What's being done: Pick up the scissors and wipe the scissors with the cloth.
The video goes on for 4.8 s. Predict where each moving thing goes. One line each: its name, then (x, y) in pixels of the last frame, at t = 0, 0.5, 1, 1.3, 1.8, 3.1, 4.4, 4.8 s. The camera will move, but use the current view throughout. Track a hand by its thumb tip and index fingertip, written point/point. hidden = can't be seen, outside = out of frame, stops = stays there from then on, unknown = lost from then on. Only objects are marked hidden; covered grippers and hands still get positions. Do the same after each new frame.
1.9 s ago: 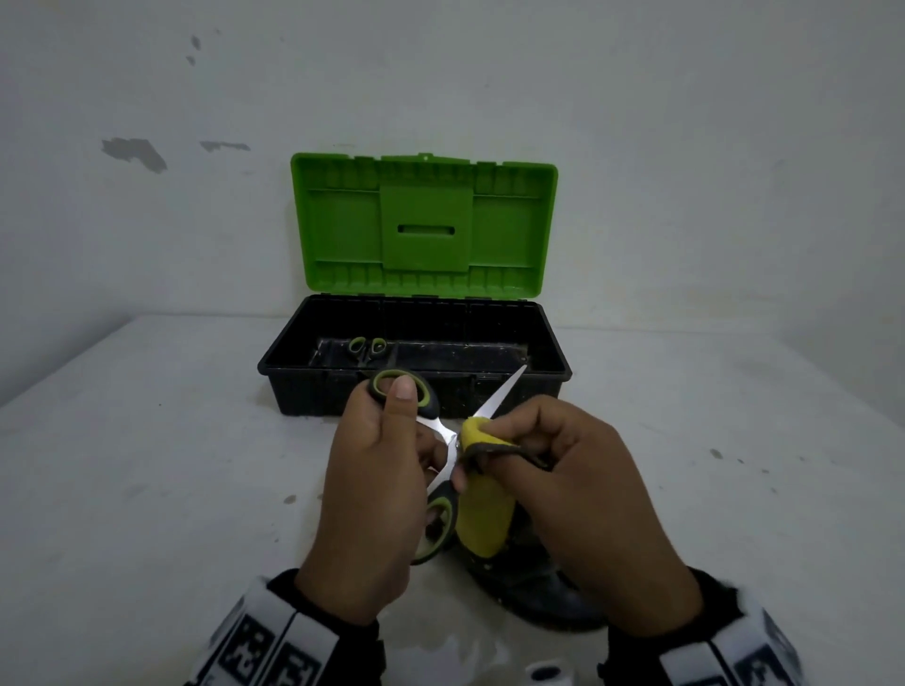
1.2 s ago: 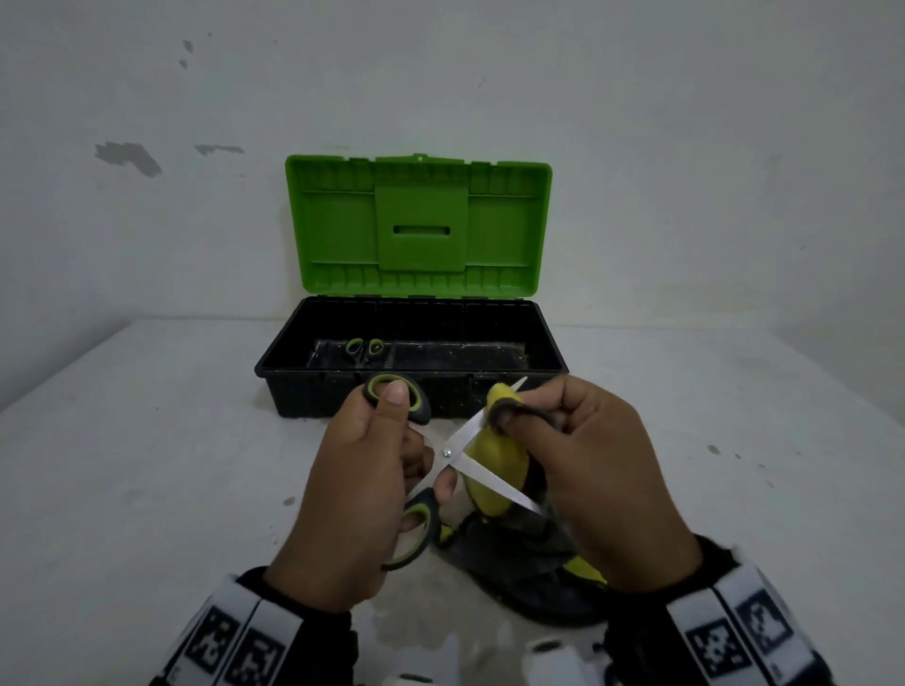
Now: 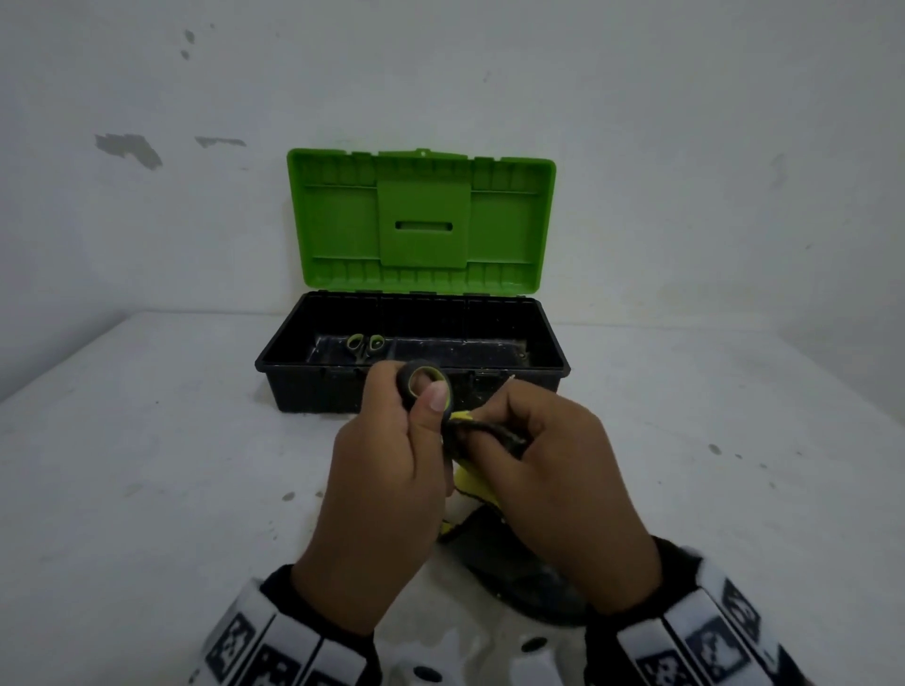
scissors with black and green handles: (447, 431) (460, 446) (456, 402) (483, 408) (458, 375) (474, 322) stops
yellow and gray cloth: (495, 530) (533, 497) (524, 513) (520, 516) (526, 521) (514, 422) (507, 412) (504, 414)
left hand: (443, 385)/(447, 401) (456, 406)/(454, 410) (471, 403)/(471, 387) (487, 433)/(498, 396) (438, 392)/(421, 376) (499, 341)/(447, 344) (490, 350)/(434, 349) (492, 350)/(436, 346)
right hand: (458, 428)/(465, 444) (540, 360)/(555, 393) (525, 388)/(501, 424) (511, 366)/(470, 417) (519, 386)/(509, 421) (495, 303)/(511, 306) (510, 294)/(530, 315) (514, 289)/(533, 309)

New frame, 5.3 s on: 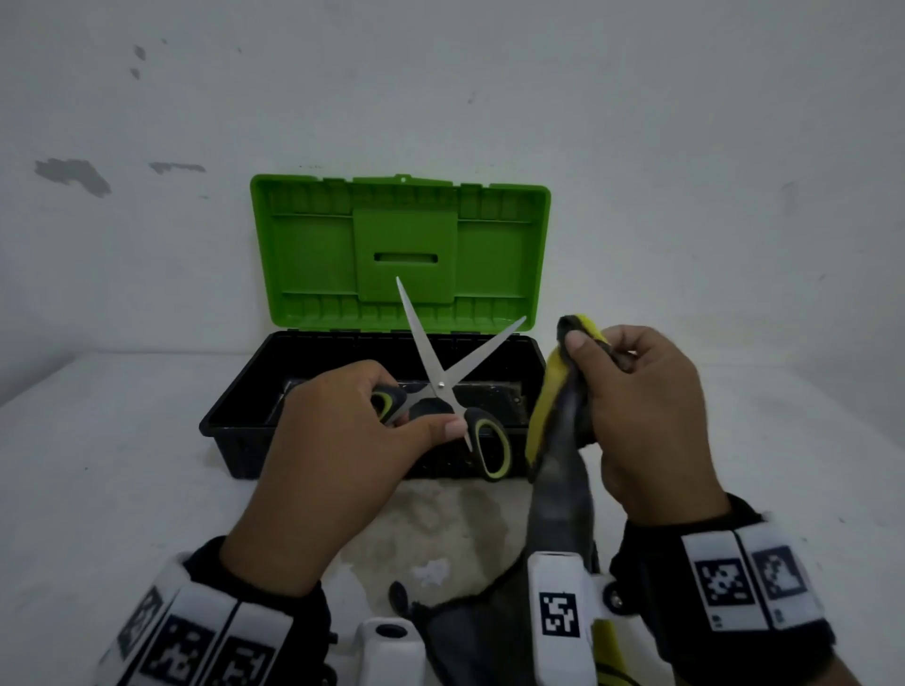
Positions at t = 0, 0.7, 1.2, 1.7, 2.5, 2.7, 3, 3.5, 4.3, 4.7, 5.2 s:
scissors with black and green handles: (441, 385) (444, 395) (457, 393) (456, 400) (451, 384) (442, 385) (395, 392) (400, 390) (409, 404) (418, 401) (423, 420)
yellow and gray cloth: (556, 509) (472, 517) (470, 512) (469, 521) (483, 516) (476, 513) (459, 512) (513, 511) (477, 553) (471, 548) (488, 526)
left hand: (468, 418)/(404, 424) (470, 422)/(413, 413) (488, 429)/(422, 421) (485, 439)/(415, 431) (428, 379)/(409, 397) (404, 350)/(433, 376) (327, 344)/(382, 378) (362, 316)/(376, 386) (395, 340)/(380, 407) (411, 349)/(394, 402) (416, 347)/(413, 404)
right hand: (574, 330)/(586, 344) (475, 376)/(507, 366) (481, 363)/(474, 401) (483, 355)/(481, 403) (526, 351)/(506, 362) (519, 357)/(498, 366) (481, 372)/(489, 416) (501, 361)/(534, 389) (437, 405)/(440, 395) (430, 404)/(449, 414) (475, 368)/(490, 383)

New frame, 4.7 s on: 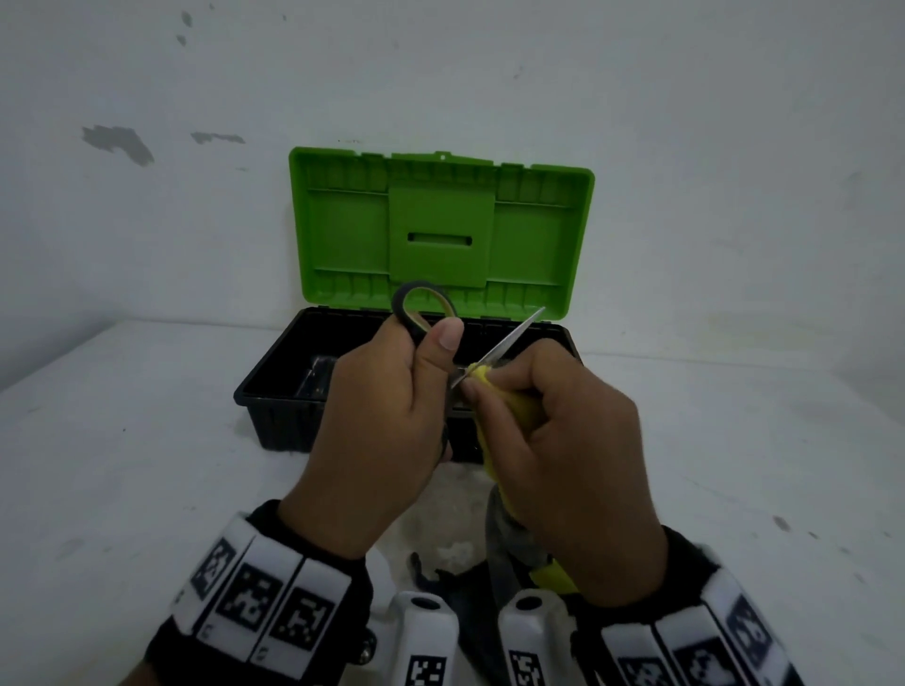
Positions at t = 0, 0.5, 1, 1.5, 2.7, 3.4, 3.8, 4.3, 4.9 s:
scissors with black and green handles: (461, 379) (468, 397) (487, 401) (445, 373) (429, 455) (410, 572) (356, 537) (401, 543) (383, 542)
yellow and gray cloth: (509, 530) (527, 509) (546, 495) (546, 496) (489, 560) (538, 565) (532, 597) (519, 581) (461, 649)
left hand: (458, 325)/(435, 379) (466, 323)/(457, 382) (493, 342)/(479, 393) (414, 297)/(412, 368) (414, 375)/(392, 466) (406, 501)/(384, 580) (291, 455)/(322, 531) (352, 450)/(347, 553) (356, 458)/(342, 542)
right hand: (472, 383)/(490, 395) (520, 349)/(534, 366) (570, 320)/(580, 343) (544, 332)/(564, 342) (471, 417)/(472, 417) (568, 396)/(560, 401) (554, 448)/(542, 454) (528, 416)/(523, 418) (439, 517)/(432, 516)

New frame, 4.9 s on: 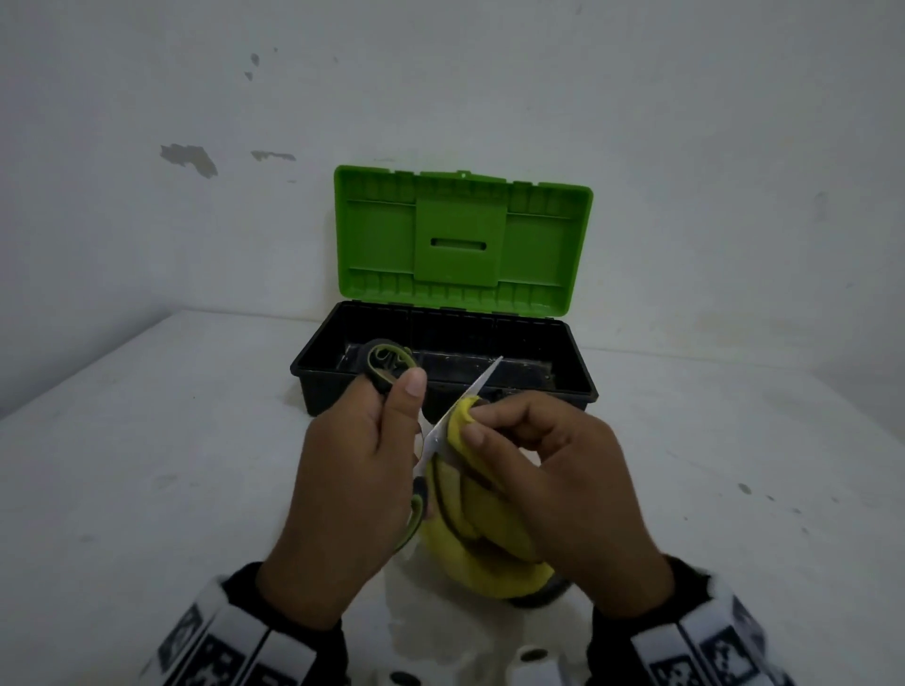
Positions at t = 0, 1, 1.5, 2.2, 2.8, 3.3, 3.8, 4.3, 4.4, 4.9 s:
scissors with black and green handles: (433, 440) (441, 424) (449, 441) (464, 492) (434, 498) (449, 509) (442, 501) (415, 444) (428, 439) (444, 452)
yellow and gray cloth: (481, 516) (468, 534) (478, 526) (522, 477) (501, 523) (518, 541) (511, 537) (531, 488) (513, 491) (480, 519)
left hand: (418, 382)/(403, 444) (447, 385)/(436, 439) (450, 392)/(437, 448) (464, 413)/(446, 477) (444, 415)/(427, 468) (463, 435)/(445, 478) (434, 430)/(425, 478) (375, 391)/(390, 451) (378, 389)/(398, 451) (409, 408)/(415, 466)
right hand: (466, 436)/(462, 432) (453, 442)/(446, 422) (474, 427)/(463, 413) (539, 355)/(535, 356) (481, 484)/(473, 447) (517, 500)/(508, 503) (494, 493)/(486, 501) (556, 413)/(528, 426) (532, 426)/(504, 424) (454, 468)/(479, 465)

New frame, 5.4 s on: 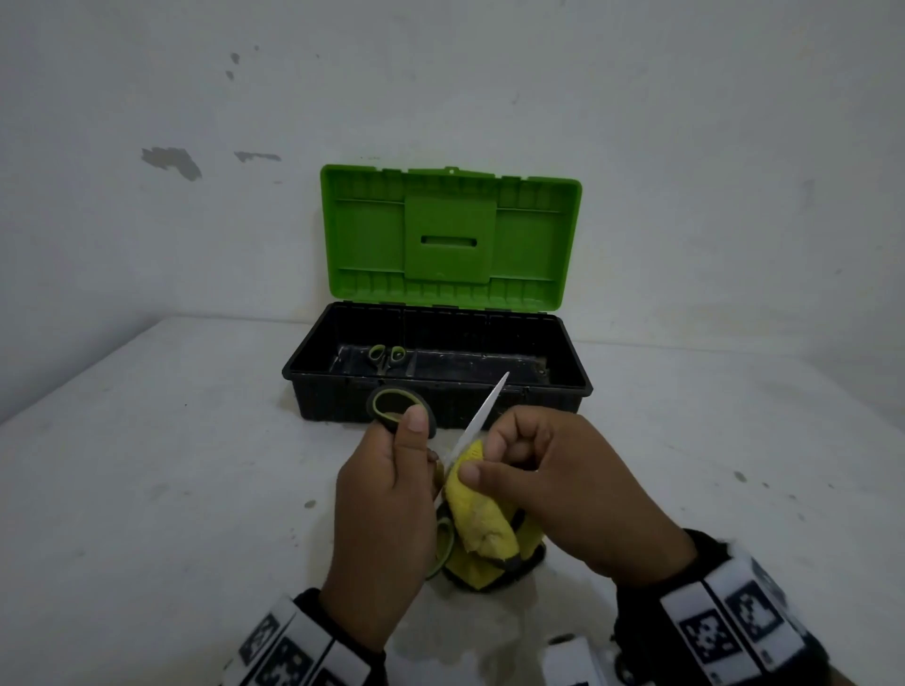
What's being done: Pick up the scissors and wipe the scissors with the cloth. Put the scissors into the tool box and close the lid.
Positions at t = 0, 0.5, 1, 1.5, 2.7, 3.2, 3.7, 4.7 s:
scissors with black and green handles: (443, 471) (425, 438) (419, 411) (462, 394) (442, 378) (436, 441) (476, 357) (439, 367)
yellow and gray cloth: (488, 523) (524, 513) (642, 519) (669, 503) stops
left hand: (415, 419)/(423, 467) (376, 390)/(395, 457) (365, 363)/(403, 395) (410, 382)/(444, 390) (397, 369)/(425, 416) (408, 381)/(403, 376) (381, 351)/(349, 326) (380, 379)/(327, 324)
right hand: (465, 468)/(493, 469) (553, 458)/(580, 462) (659, 462)/(682, 466) (472, 445)/(468, 461) (453, 415)/(447, 412) (457, 428)/(433, 429) (472, 381)/(461, 391) (434, 385)/(448, 392)

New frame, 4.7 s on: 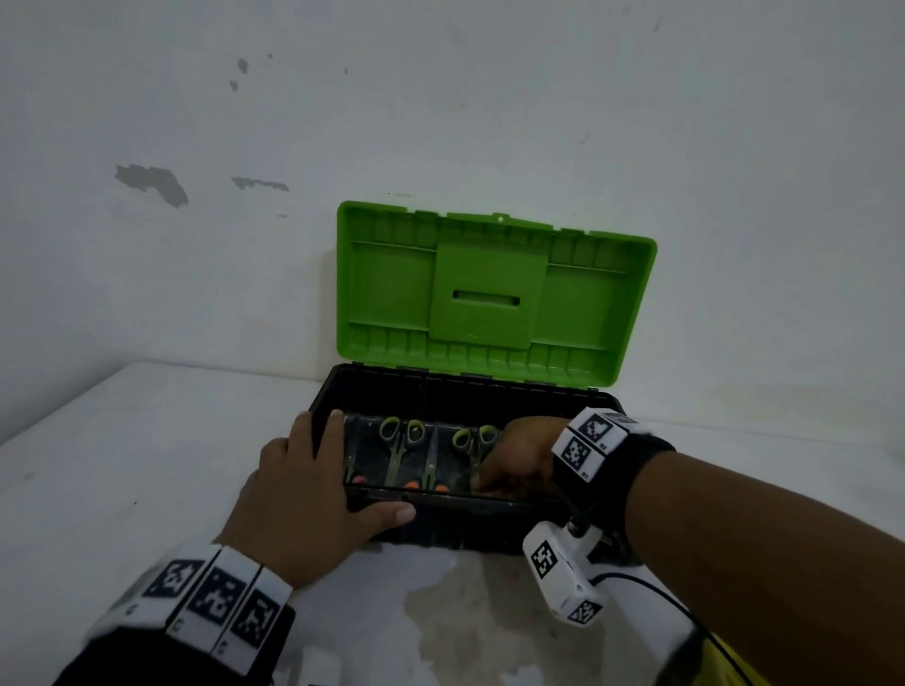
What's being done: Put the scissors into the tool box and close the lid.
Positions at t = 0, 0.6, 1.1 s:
left hand: (412, 508)/(336, 405) (418, 507)/(359, 429) (396, 224)/(322, 244)
right hand: (469, 488)/(487, 499) (582, 373)/(600, 408) (654, 237)/(627, 296)

